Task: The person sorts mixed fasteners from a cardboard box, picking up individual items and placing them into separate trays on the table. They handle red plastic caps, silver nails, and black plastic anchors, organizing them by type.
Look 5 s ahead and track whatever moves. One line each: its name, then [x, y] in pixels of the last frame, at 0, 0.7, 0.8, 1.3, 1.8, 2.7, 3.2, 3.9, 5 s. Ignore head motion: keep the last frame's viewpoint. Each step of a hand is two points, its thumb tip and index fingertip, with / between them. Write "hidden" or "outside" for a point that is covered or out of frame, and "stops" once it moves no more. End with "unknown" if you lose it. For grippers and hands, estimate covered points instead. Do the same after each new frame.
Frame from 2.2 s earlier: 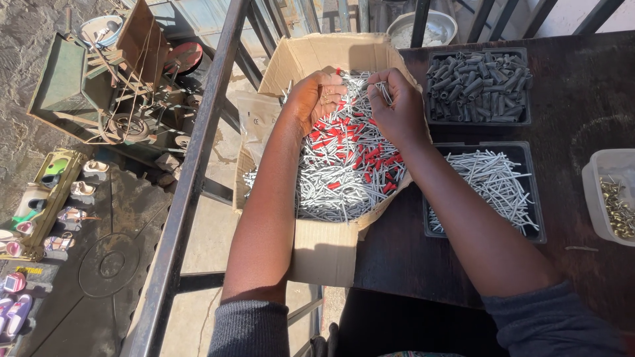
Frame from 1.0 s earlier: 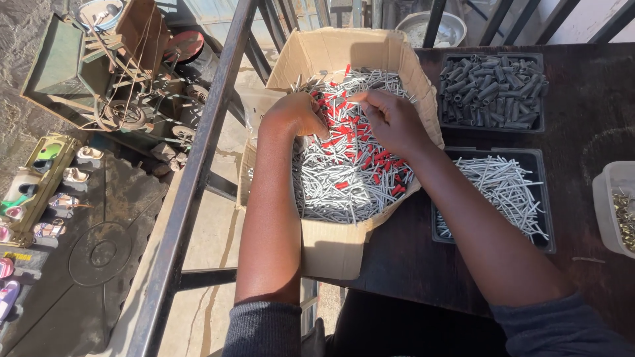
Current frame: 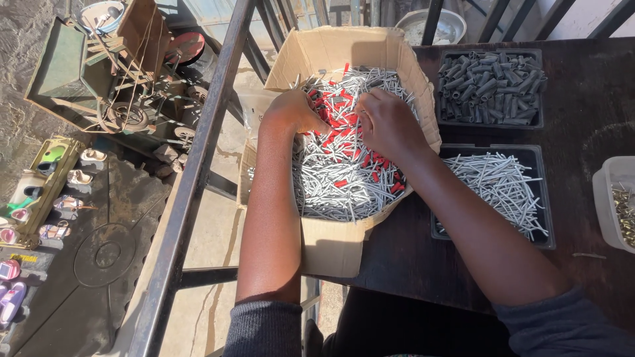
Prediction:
handful of small brass screws: hidden hidden hidden hidden hidden hidden [306, 88] [309, 91] [317, 119]
left hand: [326, 134]/[319, 124] [320, 126]/[314, 118] [318, 122]/[313, 116] [318, 120]/[318, 116] [319, 114]/[322, 112] [313, 71]/[319, 68] [313, 58]/[318, 63] [303, 53]/[319, 59] [320, 57]/[343, 96]
right hand: [363, 115]/[363, 116] [363, 113]/[360, 111] [358, 114]/[357, 115] [358, 119]/[356, 115] [368, 115]/[368, 110] [326, 129]/[327, 126] [325, 134]/[328, 131] [320, 140]/[327, 128] [339, 101]/[328, 94]

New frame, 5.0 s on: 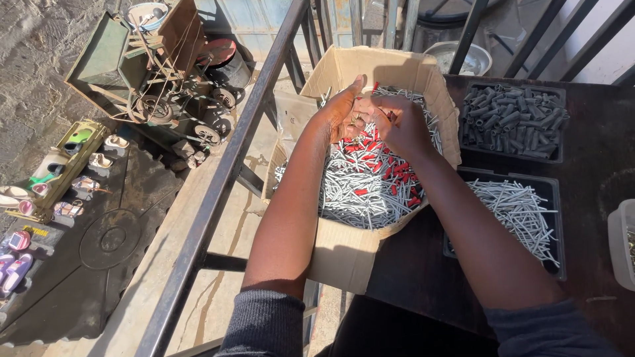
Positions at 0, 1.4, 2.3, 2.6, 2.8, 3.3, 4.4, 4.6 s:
handful of small brass screws: [349, 127] [344, 101] [342, 104] [341, 103] [333, 96] [363, 118] [339, 100] [340, 99]
left hand: [360, 71]/[377, 109] [344, 65]/[354, 89] [325, 66]/[357, 81] [323, 64]/[357, 80] [313, 60]/[342, 69] [371, 87]/[384, 97] [338, 71]/[352, 78] [339, 70]/[352, 76]
right hand: [373, 112]/[364, 105] [358, 134]/[355, 135] [355, 147]/[351, 141] [355, 142]/[355, 134] [364, 134]/[361, 124] [374, 107]/[372, 98] [388, 114]/[387, 101] [358, 134]/[355, 134]

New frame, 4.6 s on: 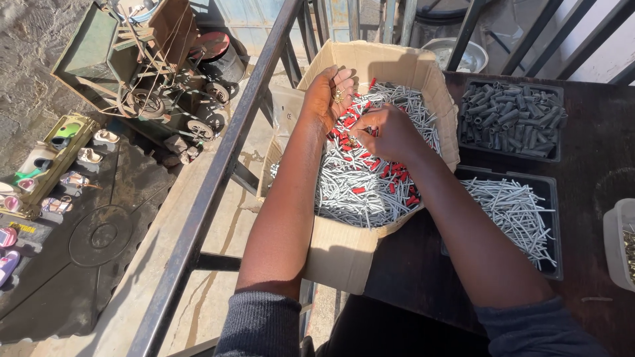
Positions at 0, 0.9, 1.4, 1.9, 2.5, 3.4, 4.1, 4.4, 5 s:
handful of small brass screws: [337, 96] [337, 96] [337, 96] [341, 95] [360, 116] [341, 101] stops
left hand: [336, 66]/[350, 72] [335, 66]/[350, 71] [334, 66]/[350, 71] [318, 59]/[355, 69] [362, 74]/[380, 101] [341, 76]/[355, 76] stops
right hand: [356, 132]/[353, 133] [354, 143]/[344, 137] [355, 144]/[347, 144] [359, 141]/[352, 140] [374, 105]/[370, 102] [373, 131]/[354, 127] [361, 118]/[366, 118] [366, 120]/[364, 110] [350, 140]/[353, 130]

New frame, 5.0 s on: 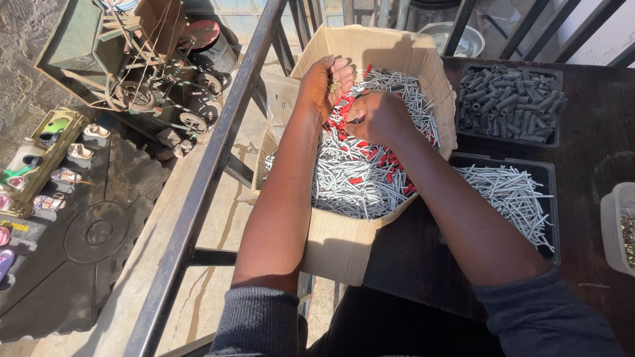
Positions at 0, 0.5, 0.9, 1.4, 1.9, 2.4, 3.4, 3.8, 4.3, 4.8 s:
handful of small brass screws: [333, 86] [337, 91] [342, 91] [347, 97] [338, 88] [339, 87] [336, 86] [336, 88] [343, 91] [336, 88]
left hand: [332, 58]/[347, 59] [339, 60]/[353, 67] [349, 75]/[358, 68] [360, 90]/[372, 79] [344, 80]/[354, 64] [343, 76]/[352, 64] [338, 65]/[347, 64] [338, 65]/[347, 64] [348, 70]/[356, 66] [339, 66]/[348, 65]
right hand: [345, 129]/[349, 119] [371, 88]/[373, 86] [375, 96]/[370, 87] [371, 101]/[371, 87] [368, 104]/[366, 97] [356, 108]/[361, 108] [359, 113]/[356, 104] [361, 111]/[361, 107] [376, 95]/[360, 74] [364, 120]/[362, 124]

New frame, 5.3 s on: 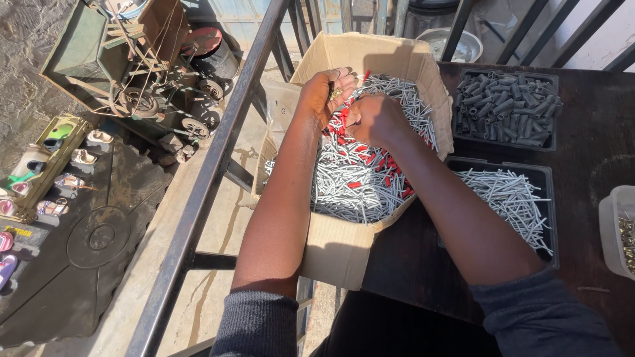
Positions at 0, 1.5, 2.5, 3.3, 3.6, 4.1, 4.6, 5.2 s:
handful of small brass screws: [335, 94] [334, 91] [337, 91] [338, 91] [335, 91] [336, 91] [351, 98] [333, 89]
left hand: [338, 72]/[347, 71] [337, 74]/[347, 71] [326, 58]/[351, 68] [326, 59]/[351, 66] [324, 57]/[348, 67] [325, 57]/[348, 69] [350, 64]/[368, 76] [328, 62]/[344, 67]
right hand: [351, 130]/[351, 125] [364, 103]/[361, 96] [355, 127]/[353, 121] [357, 128]/[358, 123] [355, 128]/[357, 124] [358, 117]/[359, 120] [372, 90]/[366, 80] [356, 119]/[357, 111]

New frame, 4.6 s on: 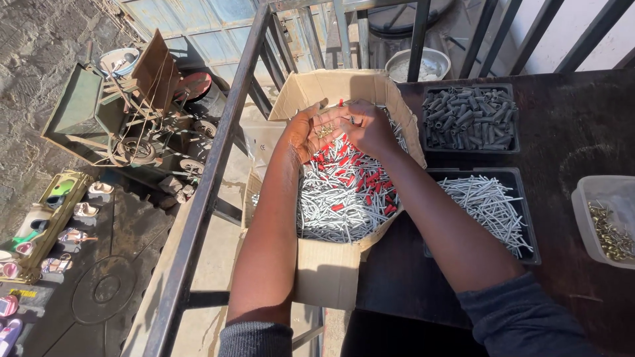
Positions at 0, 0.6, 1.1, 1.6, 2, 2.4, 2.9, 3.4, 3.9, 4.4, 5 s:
handful of small brass screws: [323, 130] [309, 123] [310, 124] [308, 122] [309, 124] [309, 123] [308, 123] [310, 127] [309, 119] stops
left hand: [318, 100]/[336, 109] [300, 100]/[316, 102] [302, 100]/[318, 103] [301, 98]/[316, 100] [300, 98]/[315, 101] [300, 98]/[315, 101] [301, 98]/[316, 101] [305, 102]/[319, 106] [308, 114]/[314, 103] stops
right hand: [341, 121]/[335, 113] [332, 148]/[332, 140] [347, 124]/[345, 125] [339, 142]/[339, 140] [333, 146]/[331, 141] [327, 149]/[328, 143] [327, 151]/[332, 148] [345, 125]/[341, 124] [335, 140]/[330, 138] [329, 149]/[327, 142] [330, 147]/[323, 146]

